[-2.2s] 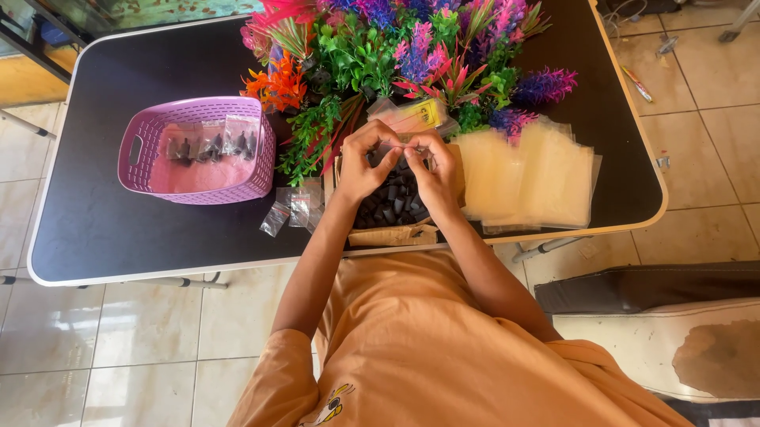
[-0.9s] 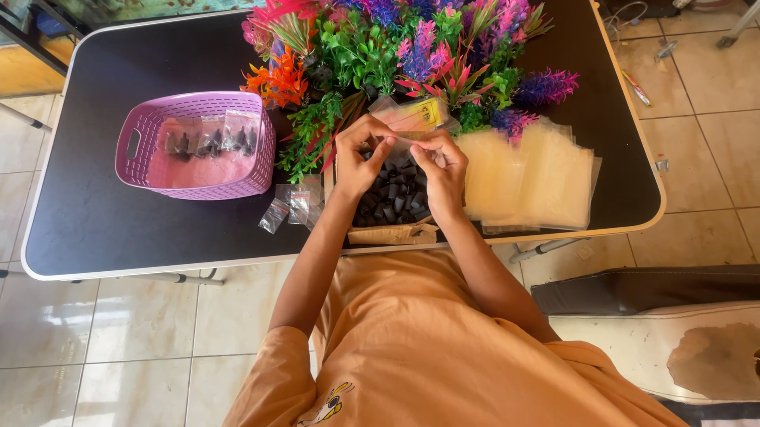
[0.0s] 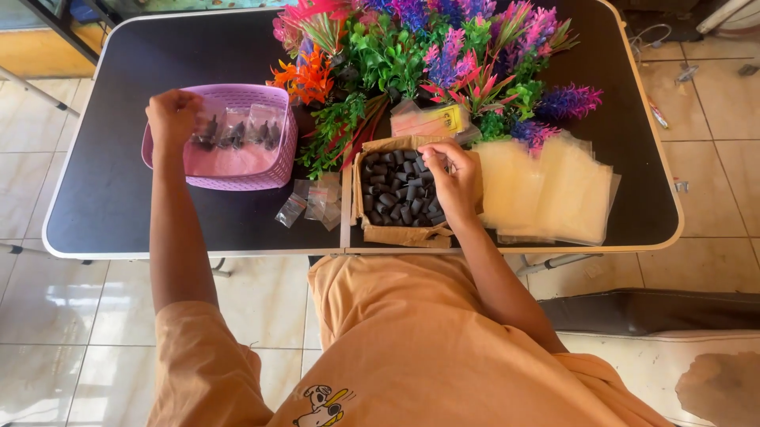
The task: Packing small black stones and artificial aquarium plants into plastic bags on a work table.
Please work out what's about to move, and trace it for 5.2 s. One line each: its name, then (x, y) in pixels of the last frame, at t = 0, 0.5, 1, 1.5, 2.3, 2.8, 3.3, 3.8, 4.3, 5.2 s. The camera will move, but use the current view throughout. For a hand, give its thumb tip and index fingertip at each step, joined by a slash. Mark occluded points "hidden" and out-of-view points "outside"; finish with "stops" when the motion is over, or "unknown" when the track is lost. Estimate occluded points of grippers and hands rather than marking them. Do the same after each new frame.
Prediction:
small clear zip bag: (190, 116) (197, 117) hidden hidden (206, 132) stops
small clear zip bag: hidden hidden hidden hidden hidden hidden (422, 128) (421, 132) (413, 141) (418, 145)
left hand: (198, 102)/(199, 98) (194, 108)/(191, 96) (212, 121)/(221, 123) (216, 129)/(221, 112) (369, 70)/(371, 62) (404, 103)/(407, 101) (409, 120)/(421, 119) (408, 123)/(415, 106) (405, 129)/(404, 115) (414, 140)/(413, 135)
right hand: (426, 149)/(418, 150) (427, 150)/(419, 151) (427, 151)/(419, 151) (428, 152)/(420, 152) (414, 161)/(408, 161) (402, 180)/(398, 172) (411, 165)/(415, 159) (393, 189)/(397, 180) (393, 179)/(402, 169) (397, 174)/(396, 160)

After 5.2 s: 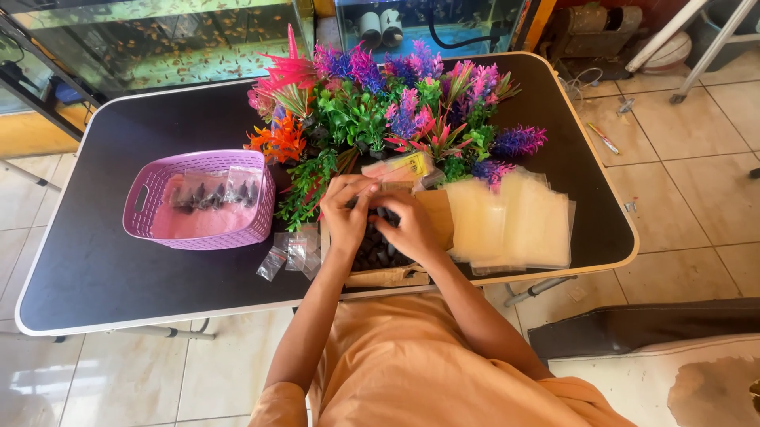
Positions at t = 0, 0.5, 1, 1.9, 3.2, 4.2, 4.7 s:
left hand: (379, 185)/(377, 181) (383, 189)/(368, 192) (374, 182)/(374, 177) (365, 179)/(363, 176) (378, 190)/(378, 184) (396, 200)/(394, 186) (400, 202)/(395, 184)
right hand: (367, 217)/(365, 205) (368, 235)/(361, 232) (366, 237)/(359, 218) (384, 211)/(367, 204) (393, 197)/(402, 190) (404, 191)/(395, 176) (409, 191)/(403, 182)

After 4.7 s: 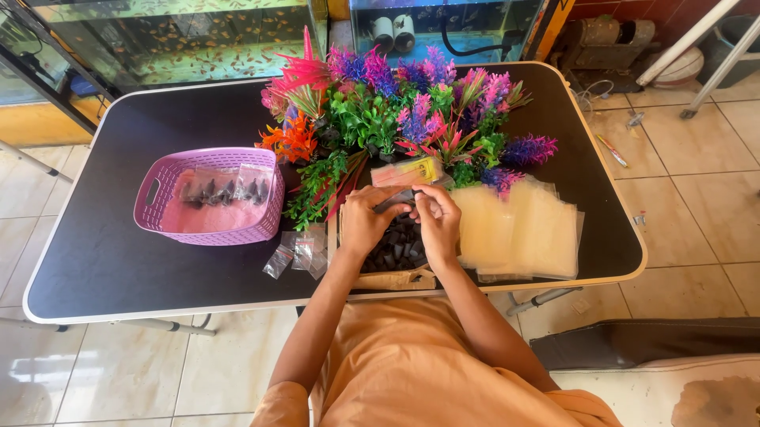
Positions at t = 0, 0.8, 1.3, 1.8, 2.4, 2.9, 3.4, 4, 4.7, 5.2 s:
left hand: (410, 205)/(405, 187) (412, 204)/(405, 190) (410, 201)/(403, 193) (408, 198)/(403, 186) (398, 191)/(398, 188) (399, 191)/(399, 189) (401, 196)/(394, 190) (401, 199)/(400, 198) stops
right hand: (419, 195)/(413, 186) (413, 193)/(410, 189) (409, 198)/(405, 191) (406, 197)/(408, 195) (407, 197)/(415, 180) (402, 203)/(405, 187) (409, 202)/(411, 185) (401, 202)/(400, 198) stops

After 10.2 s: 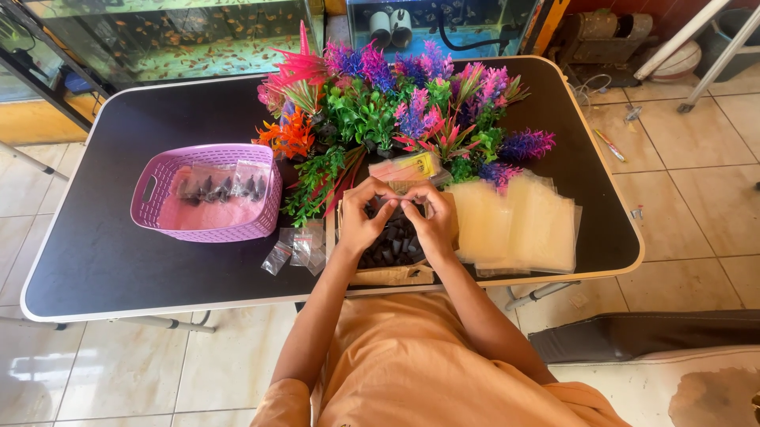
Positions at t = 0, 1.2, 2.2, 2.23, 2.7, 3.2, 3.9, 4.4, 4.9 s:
small clear zip bag: (398, 200) (397, 200) (287, 152) (270, 149) (226, 172) hidden hidden hidden hidden
left hand: (399, 199)/(400, 199) (397, 195)/(399, 197) (285, 140)/(295, 143) (268, 137)/(274, 139) (224, 161)/(228, 156) (225, 167)/(205, 162) (246, 171)/(240, 169) (247, 162)/(234, 155) (275, 207)/(286, 186)

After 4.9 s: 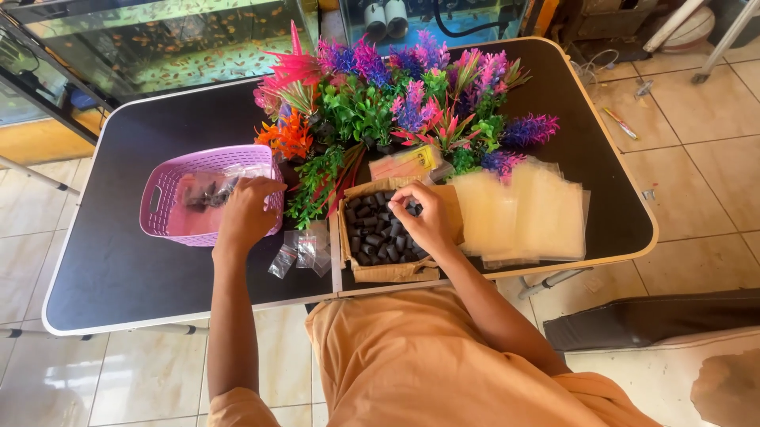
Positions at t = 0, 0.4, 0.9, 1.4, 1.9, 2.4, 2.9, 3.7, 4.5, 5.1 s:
small clear zip bag: hidden hidden hidden hidden hidden (393, 148) (399, 174) (394, 187) stops
left hand: (275, 211)/(285, 190) (279, 215)/(296, 199) (383, 175)/(382, 160) (385, 168)/(387, 158) (384, 148)/(384, 151) (387, 141)/(386, 140) (396, 179)/(393, 172) (398, 185)/(399, 182) (384, 178)/(383, 173) (382, 178)/(384, 175)
right hand: (389, 205)/(391, 202) (389, 205)/(391, 203) (391, 205)/(393, 203) (390, 206)/(392, 203) (389, 206)/(391, 203) (394, 199)/(396, 196) (394, 194)/(394, 186) (392, 195)/(389, 186) (375, 228)/(377, 220) (374, 231)/(376, 224)

